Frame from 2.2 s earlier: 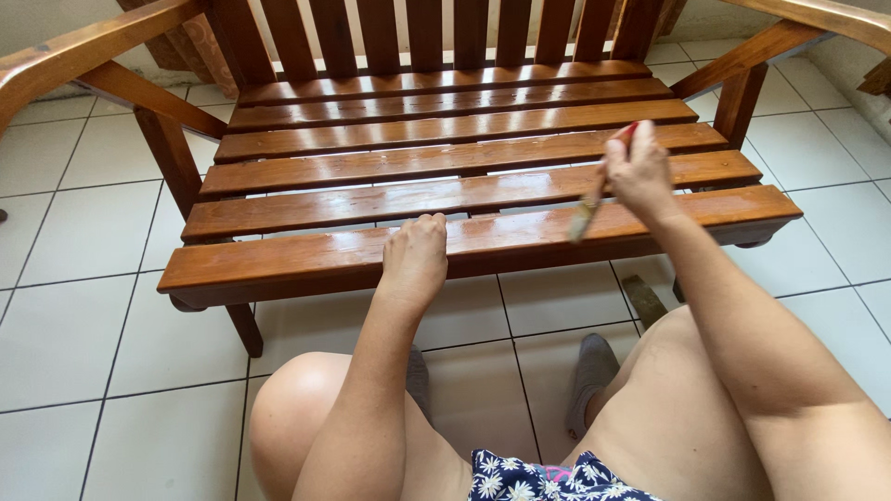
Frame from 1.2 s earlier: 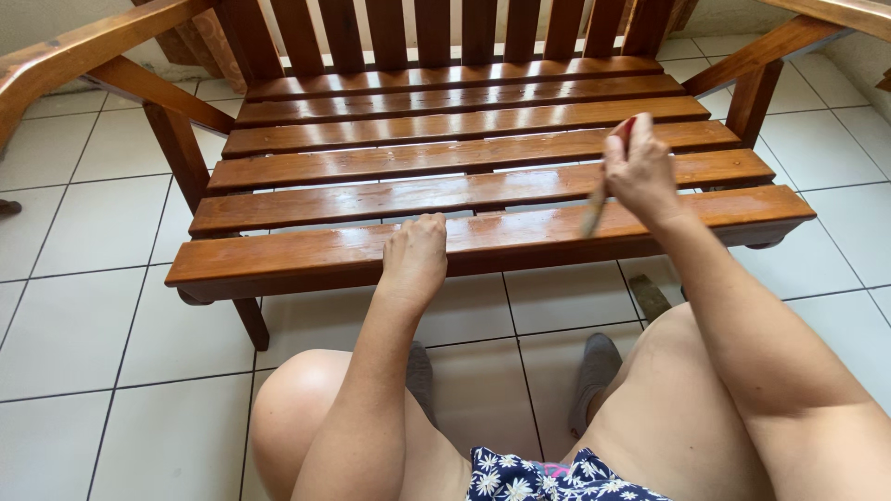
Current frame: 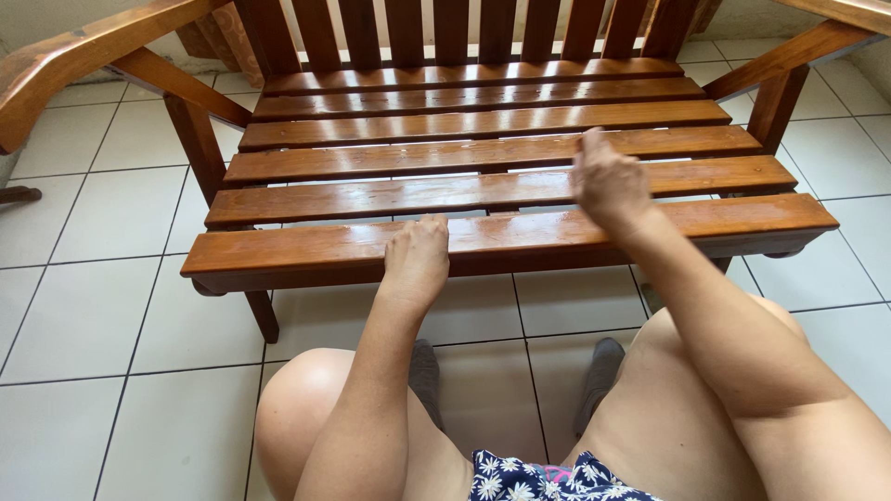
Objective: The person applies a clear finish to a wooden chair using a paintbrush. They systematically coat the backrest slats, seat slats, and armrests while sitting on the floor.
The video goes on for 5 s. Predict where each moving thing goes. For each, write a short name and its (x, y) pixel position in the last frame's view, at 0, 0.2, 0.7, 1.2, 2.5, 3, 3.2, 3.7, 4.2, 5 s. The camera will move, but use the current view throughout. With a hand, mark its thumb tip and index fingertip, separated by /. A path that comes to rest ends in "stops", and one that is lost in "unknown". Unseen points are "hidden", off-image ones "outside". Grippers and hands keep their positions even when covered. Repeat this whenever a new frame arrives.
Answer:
paintbrush with red-tipped wooden handle: (582, 170) (510, 188) (574, 189) (511, 189) (647, 184) (850, 158) (702, 176) (604, 182) (446, 192) (487, 190)
left hand: (428, 241)/(436, 236) (429, 241)/(436, 237) (426, 242)/(434, 236) (442, 240)/(449, 234) (501, 230)/(510, 226) (530, 229)/(538, 225) (533, 231)/(540, 226) (450, 220)/(459, 214) (311, 214)/(321, 209) (274, 231)/(287, 232)
right hand: (582, 151)/(585, 160) (507, 184)/(514, 182) (588, 142)/(590, 145) (512, 177)/(519, 173) (682, 147)/(677, 154) (840, 154)/(845, 157) (704, 169)/(714, 174) (631, 139)/(635, 139) (440, 176)/(447, 185) (482, 136)/(485, 137)

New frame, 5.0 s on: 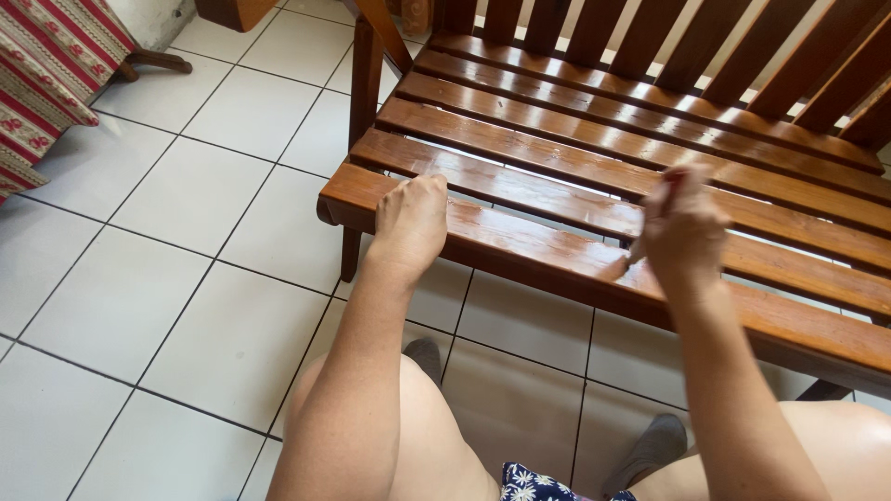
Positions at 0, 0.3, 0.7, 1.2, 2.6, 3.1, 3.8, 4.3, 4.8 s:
paintbrush with red-tipped wooden handle: (645, 237) (476, 196) (553, 202) (410, 141) (653, 230) (640, 245) (869, 298) (783, 289) outside
left hand: (425, 198)/(434, 203) (416, 198)/(427, 202) (390, 189)/(397, 194) (375, 192)/(384, 196) (489, 212)/(497, 216) (587, 237)/(580, 238) (616, 272)/(625, 269) (632, 280)/(643, 276) (669, 292)/(681, 292)
right hand: (666, 181)/(668, 183) (486, 188)/(490, 191) (581, 167)/(584, 167) (412, 136)/(417, 138) (686, 197)/(695, 196) (630, 242)/(643, 234) (876, 261)/(886, 263) (832, 262)/(831, 262) outside

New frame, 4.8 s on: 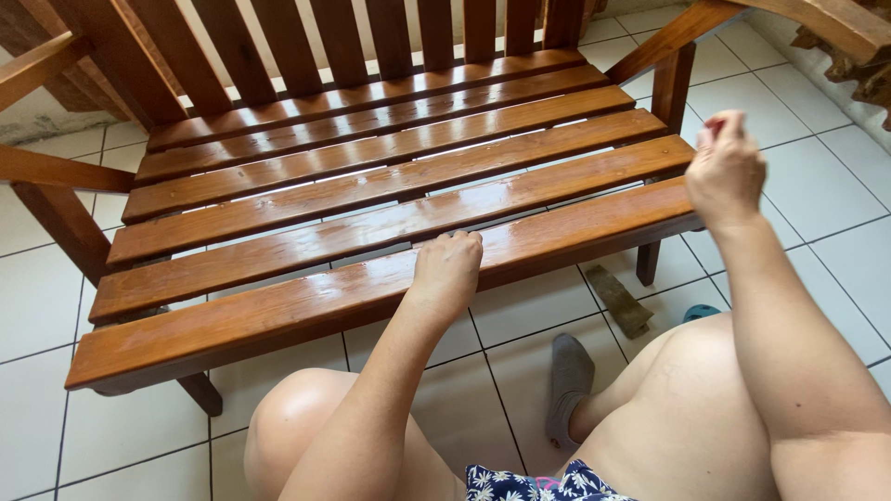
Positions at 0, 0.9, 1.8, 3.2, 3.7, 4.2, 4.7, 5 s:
paintbrush with red-tipped wooden handle: (711, 134) (589, 133) (507, 161) (516, 143) (398, 189) (456, 163) (320, 178) (342, 190)
left hand: (458, 262)/(467, 256) (463, 244)/(472, 241) (455, 232)/(465, 227) (436, 232)/(446, 229) (374, 243)/(384, 238) (331, 262)/(343, 258) (295, 270)/(304, 266) (262, 276)/(272, 270)
right hand: (700, 132)/(706, 130) (598, 104)/(601, 104) (510, 152)/(511, 156) (526, 115)/(527, 117) (397, 183)/(402, 182) (457, 122)/(460, 125) (320, 177)/(326, 179) (351, 153)/(354, 153)

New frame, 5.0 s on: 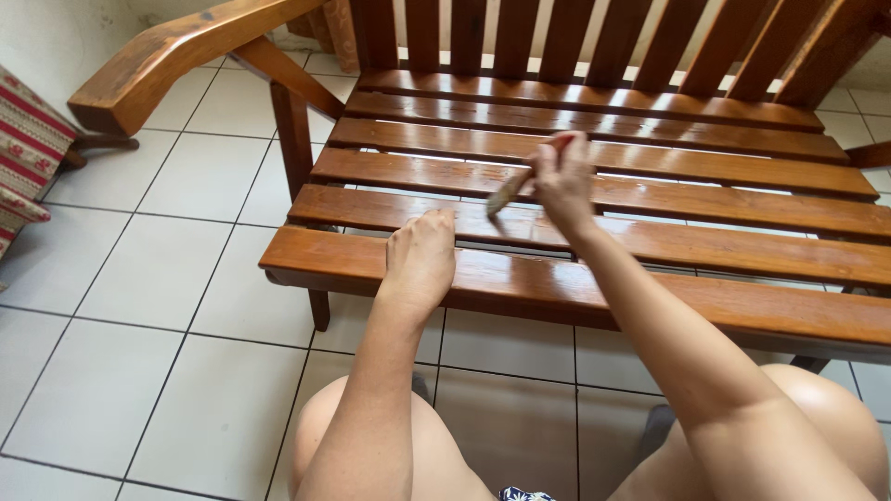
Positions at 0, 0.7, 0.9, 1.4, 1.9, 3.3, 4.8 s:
paintbrush with red-tipped wooden handle: (523, 177) (420, 172) (466, 177) (376, 162) (411, 171) (711, 208) (757, 259)
left hand: (437, 233)/(445, 231) (401, 241)/(410, 242) (383, 250)/(391, 248) (367, 262)/(376, 257) (371, 260)/(378, 256) (549, 248)/(557, 249) (592, 276)/(601, 275)
right hand: (549, 144)/(551, 145) (425, 149)/(428, 151) (485, 143)/(487, 144) (373, 152)/(379, 153) (426, 136)/(429, 134) (712, 200)/(716, 204) (802, 227)/(799, 228)

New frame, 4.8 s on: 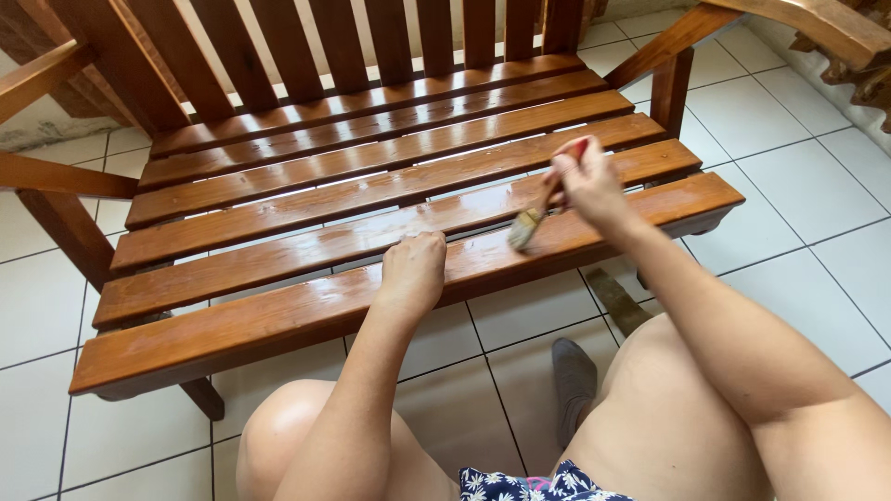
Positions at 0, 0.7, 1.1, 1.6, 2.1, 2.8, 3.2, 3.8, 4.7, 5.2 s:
paintbrush with red-tipped wooden handle: (544, 195) (608, 175) (722, 165) (624, 168) (764, 163) (590, 186) (704, 124) (596, 142) (570, 149) (619, 129)
left hand: (425, 259)/(433, 256) (460, 248)/(464, 246) (481, 246)/(485, 243) (484, 247)/(488, 245) (483, 244)/(487, 242) (472, 239)/(477, 237) (466, 234)/(476, 233) (459, 227)/(470, 227) stops
right hand: (562, 157)/(562, 158) (611, 155)/(614, 158) (755, 131)/(761, 129) (619, 165)/(624, 164) (791, 134)/(791, 136) (617, 152)/(614, 156) (695, 116)/(698, 119) (621, 107)/(621, 112) (594, 112)/(592, 118) (619, 130)/(620, 136)

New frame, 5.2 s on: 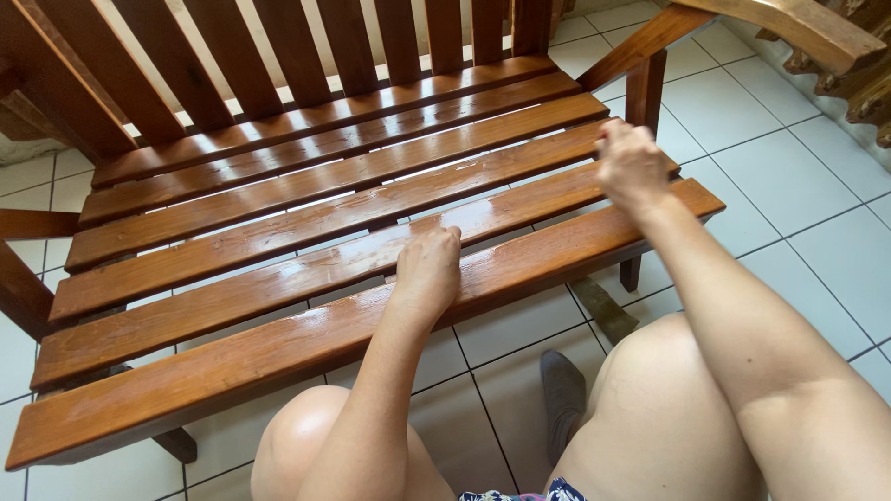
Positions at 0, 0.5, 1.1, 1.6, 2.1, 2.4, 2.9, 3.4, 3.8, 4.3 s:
paintbrush with red-tipped wooden handle: (604, 136) (512, 172) (520, 176) (526, 120) (522, 130) (471, 132) (621, 85) (520, 122) (657, 63) (383, 163)
left hand: (435, 253)/(448, 250) (425, 254)/(437, 248) (432, 245)/(443, 243) (424, 241)/(435, 232) (436, 232)/(446, 222) (432, 230)/(446, 219) (432, 228)/(448, 215) (432, 230)/(444, 224) (427, 230)/(439, 223) (382, 240)/(391, 231)
right hand: (604, 137)/(606, 143) (532, 133)/(531, 139) (523, 168)/(526, 171) (544, 85)/(550, 85) (509, 129)/(499, 122) (476, 96)/(477, 100) (617, 86)/(619, 84) (535, 80)/(536, 83) (647, 66)/(653, 63) (385, 160)/(389, 160)

